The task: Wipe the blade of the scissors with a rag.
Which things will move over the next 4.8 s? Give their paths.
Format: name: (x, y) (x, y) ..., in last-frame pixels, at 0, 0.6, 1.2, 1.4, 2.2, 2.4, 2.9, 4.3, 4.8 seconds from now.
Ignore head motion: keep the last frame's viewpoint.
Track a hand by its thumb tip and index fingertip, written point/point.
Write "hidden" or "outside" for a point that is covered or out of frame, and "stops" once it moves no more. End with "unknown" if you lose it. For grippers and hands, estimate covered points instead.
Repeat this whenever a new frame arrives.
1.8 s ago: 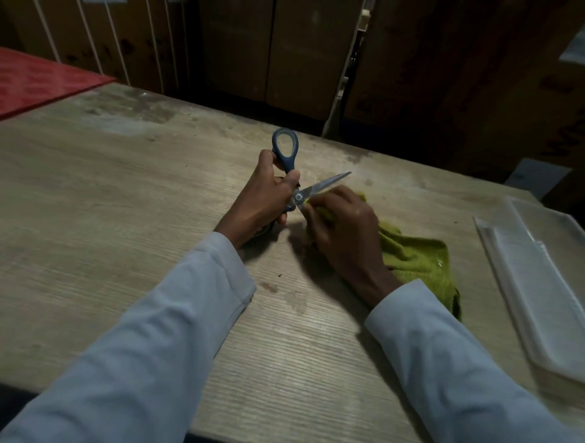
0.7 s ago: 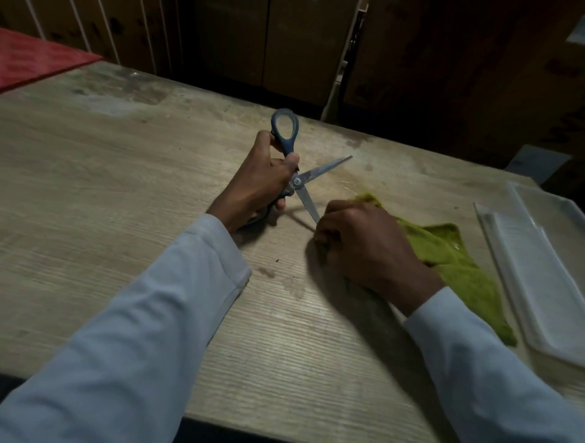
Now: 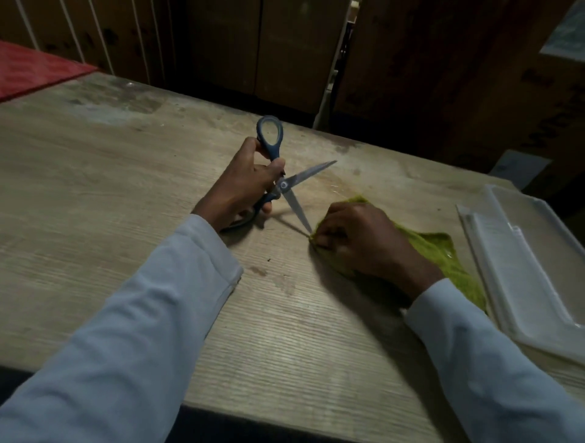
blue-handled scissors: (283, 185) (280, 182) (303, 170) (303, 172) (272, 175) (276, 183) (270, 182) (280, 187) (280, 187)
green rag: (422, 251) (345, 221) (365, 234) (358, 241) (417, 233) (389, 243) (374, 214) (401, 243) (397, 241)
left hand: (282, 158)/(274, 155) (284, 162)/(276, 144) (258, 123)/(227, 132) (259, 121)/(267, 138) (233, 123)/(238, 139) (247, 128)/(250, 146) (247, 134)/(254, 151) stops
right hand: (322, 239)/(312, 235) (309, 166)/(306, 153) (327, 174)/(330, 181) (325, 184)/(325, 201) (406, 168)/(415, 165) (360, 183)/(362, 169) (280, 198)/(278, 193) (312, 217)/(306, 216) (306, 213)/(307, 213)

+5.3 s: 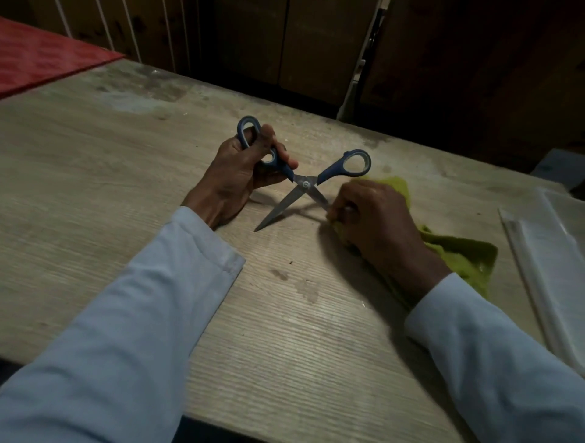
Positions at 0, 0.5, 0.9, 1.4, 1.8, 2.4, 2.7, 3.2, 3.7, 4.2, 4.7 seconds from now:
green rag: (434, 251) (430, 247) (418, 236) (418, 233) (404, 255) (420, 265) (412, 271) (405, 268) (369, 264) (408, 313) (358, 297)
right hand: (338, 213)/(333, 214) (329, 208)/(333, 206) (313, 190)/(318, 189) (310, 188)/(316, 188) (348, 180)/(354, 178) (358, 204)/(366, 202) (344, 222)/(351, 219) (341, 220)/(350, 218) (337, 171)/(334, 156) (356, 223)/(342, 211) (304, 208)/(306, 204)

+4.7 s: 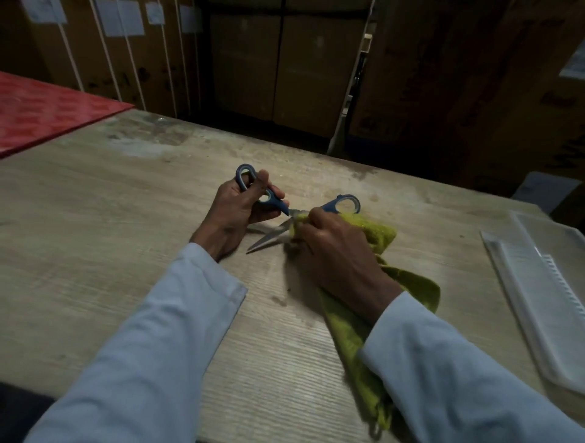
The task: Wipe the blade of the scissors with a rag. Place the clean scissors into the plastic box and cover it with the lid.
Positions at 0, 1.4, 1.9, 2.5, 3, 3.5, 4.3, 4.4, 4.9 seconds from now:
blue-handled scissors: (291, 215) (295, 194) (325, 192) (329, 197) (362, 197) (582, 252) (581, 312) (581, 312) (558, 290)
green rag: (352, 320) (426, 286) stops
clear plastic box: (553, 292) (553, 292) (553, 292) (553, 292) (553, 292) (553, 292) (553, 292) (568, 305) (530, 279)
clear plastic lid: (521, 306) (521, 306) (521, 306) (521, 306) (521, 306) (521, 306) (521, 306) (521, 306) (501, 287)
left hand: (266, 175)/(274, 191) (260, 183)/(248, 178) (303, 176)/(318, 197) (317, 220)/(319, 216) (358, 222)/(359, 213) outside/(575, 266) (579, 273)/(545, 269) (533, 276)/(520, 281) (486, 284)/(495, 275)
right hand: (298, 238)/(300, 234) (384, 219)/(367, 171) (330, 211)/(331, 182) (342, 212)/(341, 234) (377, 207)/(370, 218) outside outside outside (579, 313)/(568, 300)

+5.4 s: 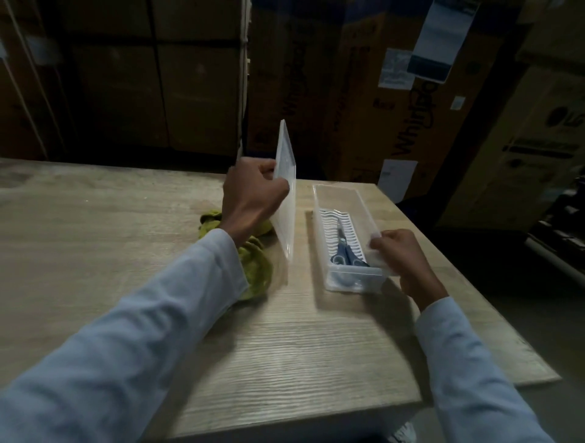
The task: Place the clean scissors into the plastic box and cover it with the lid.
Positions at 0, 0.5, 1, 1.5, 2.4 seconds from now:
clear plastic box: (347, 239) (351, 263) (351, 263) (351, 263) (354, 251)
clear plastic lid: (285, 190) (314, 193) (352, 218) (355, 229) (357, 226)
left hand: (285, 181)/(283, 163) (322, 204)/(335, 208) (318, 239)/(325, 243) (330, 246)/(334, 249) (325, 183)/(329, 182)
right hand: (371, 243)/(366, 246) (337, 202)/(328, 203) (383, 221)/(389, 212) (392, 241)/(390, 231) (367, 188)/(362, 197)

